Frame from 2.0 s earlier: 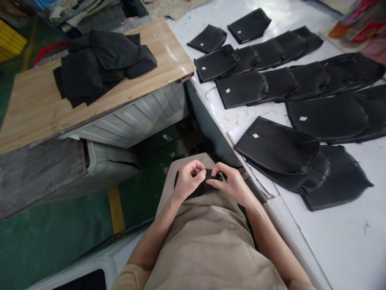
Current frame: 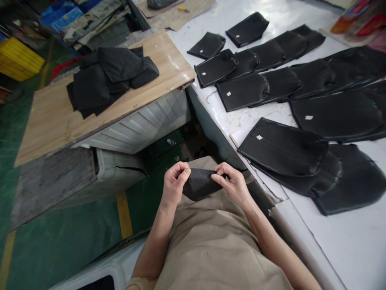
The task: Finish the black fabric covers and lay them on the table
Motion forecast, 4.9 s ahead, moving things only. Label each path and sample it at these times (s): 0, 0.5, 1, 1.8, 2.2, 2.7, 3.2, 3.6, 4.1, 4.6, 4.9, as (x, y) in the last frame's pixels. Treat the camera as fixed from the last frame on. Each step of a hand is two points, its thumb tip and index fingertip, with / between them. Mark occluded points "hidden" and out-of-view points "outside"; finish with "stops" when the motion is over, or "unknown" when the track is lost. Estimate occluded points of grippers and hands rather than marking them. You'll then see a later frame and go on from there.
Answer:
black fabric cover: (200, 183) (199, 181) (199, 182) (194, 180) (198, 184) (200, 183) (202, 186) (201, 187) (203, 188) (205, 187) (207, 188)
left hand: (191, 169)/(188, 178) (181, 166)/(180, 173) (178, 167)/(179, 172) (190, 177)/(187, 175) (204, 180)/(194, 184) (201, 173)/(203, 177) (205, 176)/(203, 180) (204, 177)/(202, 182) (204, 179)/(202, 180) (207, 180)/(203, 181) (207, 180)/(204, 183)
right hand: (212, 175)/(219, 181) (217, 171)/(222, 178) (217, 170)/(224, 177) (197, 176)/(207, 179) (202, 187)/(209, 183) (207, 179)/(211, 181) (207, 179)/(210, 181) (208, 187)/(209, 191) (208, 183)/(209, 182) (211, 180)/(207, 171) (211, 179)/(208, 170)

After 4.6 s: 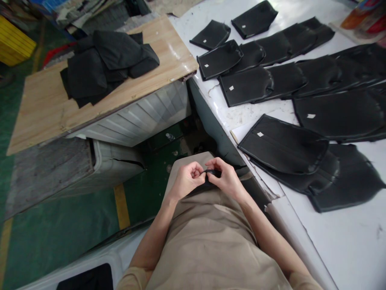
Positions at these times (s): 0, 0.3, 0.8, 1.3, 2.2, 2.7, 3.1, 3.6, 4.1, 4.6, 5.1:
left hand: (206, 175)/(201, 176) (205, 175)/(202, 178) (206, 175)/(204, 177) (209, 177)/(207, 176) (207, 173)/(200, 184) (206, 173)/(197, 183) (201, 167)/(194, 180) (203, 166)/(197, 179) (203, 166)/(198, 178) (200, 165)/(195, 177) (202, 165)/(199, 177)
right hand: (209, 175)/(206, 166) (210, 174)/(207, 164) (211, 182)/(211, 176) (211, 171)/(213, 173) (209, 172)/(212, 174) (209, 167)/(213, 171) (208, 178)/(205, 175) (213, 172)/(208, 173) (209, 175)/(204, 172) (219, 163)/(217, 167) (208, 173)/(206, 171)

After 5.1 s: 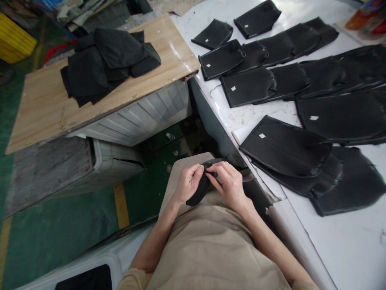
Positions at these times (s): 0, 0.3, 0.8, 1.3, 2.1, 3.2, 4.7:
black fabric cover: (201, 185) (201, 186) (199, 172) (200, 175) (191, 175) (200, 174) (202, 175)
left hand: (203, 167)/(200, 178) (204, 167)/(201, 179) (188, 165)/(192, 165) (178, 164)/(183, 170) (184, 168)/(186, 177) (196, 170)/(196, 177) (200, 171)/(199, 178)
right hand: (209, 175)/(207, 173) (208, 173)/(207, 174) (234, 156)/(230, 164) (225, 158)/(225, 162) (198, 173)/(197, 168) (205, 172)/(205, 177) (204, 175)/(208, 176)

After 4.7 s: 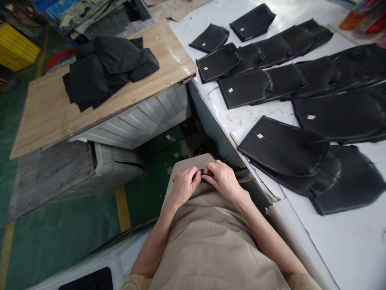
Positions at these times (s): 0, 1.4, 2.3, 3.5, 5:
black fabric cover: (201, 176) (203, 177) (202, 178) (199, 185) (187, 170)
left hand: (199, 172)/(198, 179) (199, 171)/(200, 178) (199, 171)/(195, 179) (181, 165)/(180, 175) (170, 160)/(174, 162)
right hand: (203, 176)/(207, 176) (207, 175)/(208, 172) (207, 172)/(206, 170) (215, 163)/(221, 171) unknown

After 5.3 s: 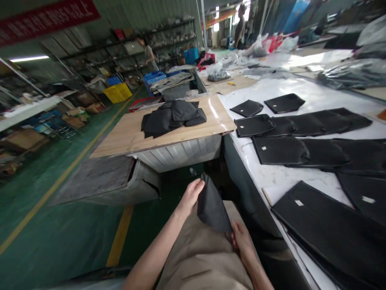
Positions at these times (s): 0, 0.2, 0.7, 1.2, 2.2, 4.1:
black fabric cover: (212, 207) (194, 133) (180, 112) stops
black fabric cover: (326, 230) (326, 230) (326, 230) (337, 232) (256, 217) (224, 215)
left hand: (205, 180)/(206, 184) (179, 121)/(179, 128) (246, 210)/(242, 209) (283, 213)/(274, 208) (240, 219)/(246, 213) (201, 225)/(207, 218)
right hand: (231, 219)/(230, 232) (229, 220)/(231, 232) (251, 230)/(252, 239) (358, 268)/(351, 274) (313, 239)/(290, 229) (244, 216)/(244, 205)

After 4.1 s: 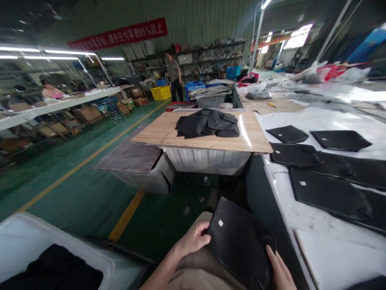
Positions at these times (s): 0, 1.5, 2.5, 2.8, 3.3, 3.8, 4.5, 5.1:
black fabric cover: (241, 242) (229, 257) (230, 255) (232, 255) (231, 254) (231, 255) (231, 257) (241, 270)
right hand: (265, 253)/(266, 240) (256, 252)/(256, 246) (271, 249)/(271, 257) (260, 253)/(263, 252) (265, 250)/(269, 260) (267, 251)/(272, 262) (271, 253)/(275, 264) (259, 254)/(267, 254)

